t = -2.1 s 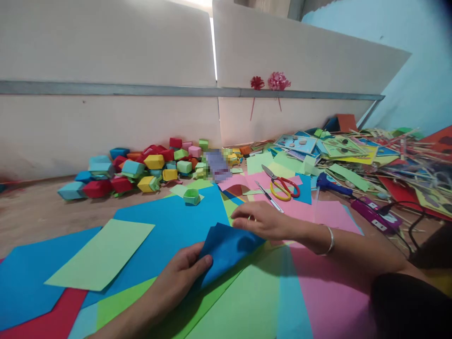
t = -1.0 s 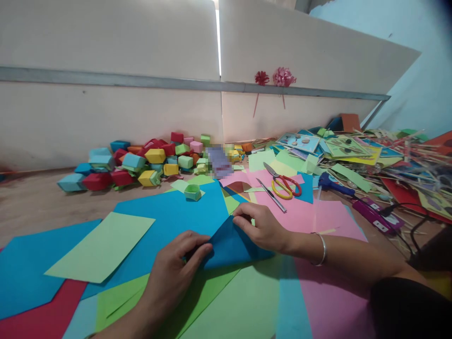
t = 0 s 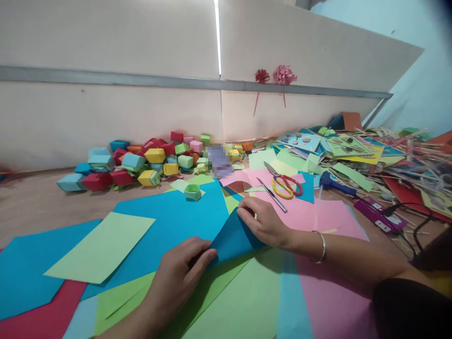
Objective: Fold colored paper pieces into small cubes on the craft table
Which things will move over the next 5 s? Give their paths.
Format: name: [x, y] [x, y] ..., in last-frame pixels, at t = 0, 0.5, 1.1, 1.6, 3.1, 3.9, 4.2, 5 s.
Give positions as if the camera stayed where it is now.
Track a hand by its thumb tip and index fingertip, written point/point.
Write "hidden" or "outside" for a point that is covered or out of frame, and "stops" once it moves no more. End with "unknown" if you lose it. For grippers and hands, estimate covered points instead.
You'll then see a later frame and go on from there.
blue folded paper sheet: [235, 239] [234, 239] [233, 235] [225, 234] [232, 232] [231, 227] [230, 228] [229, 233]
left hand: [216, 249]/[213, 260] [212, 246]/[216, 249] [208, 246]/[212, 236] [201, 246]/[204, 243] [229, 254]/[244, 243] [245, 247]/[257, 240] [254, 254]/[261, 237] [252, 265]/[253, 240]
right hand: [239, 208]/[242, 216] [239, 208]/[243, 214] [238, 202]/[242, 209] [222, 211]/[225, 215] [221, 216]/[227, 217] [221, 214]/[227, 218] [220, 214]/[227, 218] [221, 212]/[223, 217]

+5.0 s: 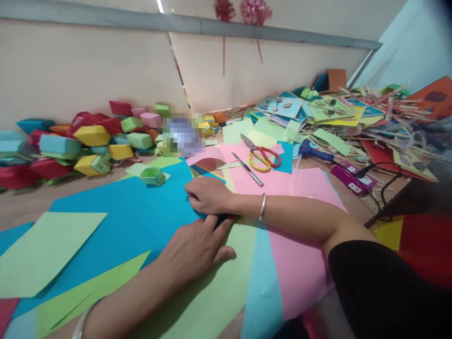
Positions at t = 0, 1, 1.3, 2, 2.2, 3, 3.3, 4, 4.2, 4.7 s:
blue folded paper sheet: [201, 216] [192, 226] [188, 208] [118, 261] [155, 247] [161, 238] [157, 237] [156, 242] stops
slim metal craft knife: [248, 169] [248, 169] [248, 169] [248, 169] [245, 167] [225, 193] [216, 203] [223, 195] [222, 198] [215, 203]
left hand: [227, 243]/[229, 218] [146, 274]/[137, 277] [163, 220]/[162, 213] [170, 196]/[169, 186] [181, 201]/[178, 190] [178, 222]/[191, 211] [179, 227]/[191, 210] unknown
right hand: [190, 195]/[194, 199] [191, 198]/[193, 200] [186, 181]/[193, 185] [223, 201]/[227, 205] [246, 172]/[249, 171] [240, 187]/[230, 192] [233, 198]/[219, 199] [235, 190]/[224, 193] [234, 192]/[222, 194] [227, 202]/[216, 205]

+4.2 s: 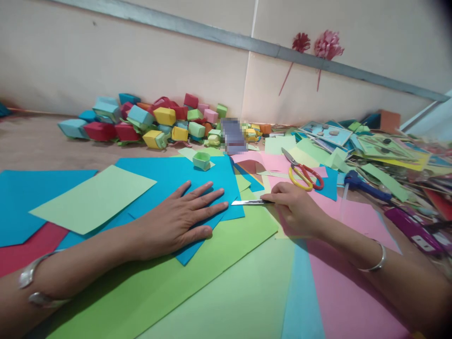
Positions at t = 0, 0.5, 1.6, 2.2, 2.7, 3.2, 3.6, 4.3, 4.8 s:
slim metal craft knife: [259, 202] [253, 205] [256, 202] [251, 207] [246, 213] [245, 215] [243, 218] [234, 224] [237, 222]
left hand: [215, 230]/[230, 205] [216, 227]/[230, 205] [212, 225]/[228, 204] [212, 226]/[225, 222] [211, 231]/[218, 224] [209, 231]/[218, 225] [209, 232]/[218, 224] [211, 233]/[216, 225] [203, 225]/[218, 220]
right hand: [273, 200]/[259, 199] [265, 208]/[252, 208] [275, 201]/[261, 206] [265, 208]/[252, 211] [257, 213]/[246, 215] [260, 222]/[246, 219] [258, 217]/[244, 222] [250, 225]/[235, 228] [254, 218]/[241, 226]

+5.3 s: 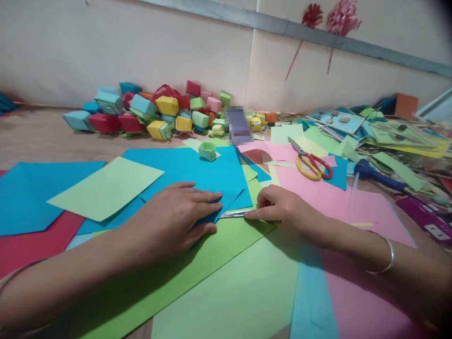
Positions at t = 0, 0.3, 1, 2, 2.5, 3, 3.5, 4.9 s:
slim metal craft knife: [243, 214] [239, 214] [239, 217] [236, 221] [236, 222] [235, 222] [238, 242] [289, 191]
left hand: [215, 225]/[224, 211] [221, 222]/[224, 208] [221, 216]/[221, 208] [220, 223]/[222, 208] [225, 220]/[222, 208] [211, 227]/[222, 208] [210, 222]/[222, 208] [207, 208]/[217, 205]
right hand: [258, 214]/[244, 217] [251, 217]/[239, 216] [255, 221]/[240, 221] [251, 225]/[238, 226] [248, 227]/[241, 230] [240, 225]/[249, 227] [259, 233]/[244, 242] [222, 220]/[224, 229]

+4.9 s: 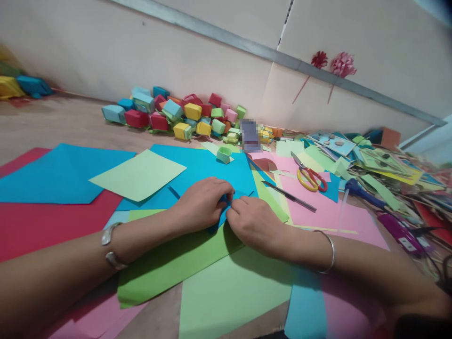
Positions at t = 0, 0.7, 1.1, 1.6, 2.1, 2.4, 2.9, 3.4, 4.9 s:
blue folded paper sheet: [215, 206] [216, 207] [209, 200] [207, 198] [224, 221] [241, 198] [247, 184] [241, 200] [250, 196]
left hand: [222, 203]/[230, 202] [232, 200]/[229, 205] [224, 232]/[235, 233] [224, 215]/[222, 195] [228, 203]/[230, 195] [228, 190]/[218, 200] [239, 170]/[233, 177] [239, 192]/[242, 175] [242, 196]/[233, 188]
right hand: [235, 214]/[235, 223] [245, 203]/[240, 205] [244, 202]/[243, 207] [242, 197]/[237, 196] [244, 194]/[238, 195] [269, 184]/[266, 189] [276, 190]/[277, 191] [266, 204]/[266, 205] [269, 201]/[261, 187]

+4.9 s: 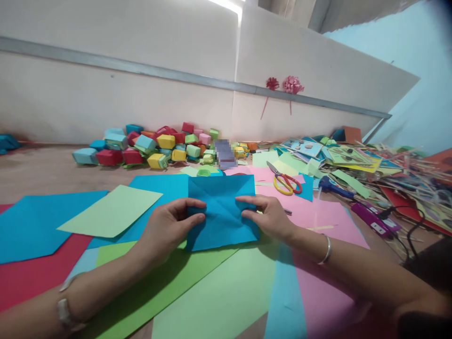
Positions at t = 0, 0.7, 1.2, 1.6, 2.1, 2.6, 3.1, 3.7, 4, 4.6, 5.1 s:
blue folded paper sheet: [222, 212] [220, 209] [220, 208] [210, 200] [211, 208] [217, 215] [217, 221] [219, 222] [225, 223] [223, 225] [218, 224]
left hand: [210, 214]/[205, 207] [203, 203]/[199, 205] [212, 205]/[198, 190] [199, 198]/[188, 188] [192, 194]/[198, 194] [200, 199]/[200, 201] [199, 208]/[197, 214] [206, 211]/[213, 220] [226, 210]/[214, 218] [219, 232]/[228, 218] [219, 234]/[228, 219]
right hand: [240, 213]/[233, 201] [246, 199]/[247, 200] unknown

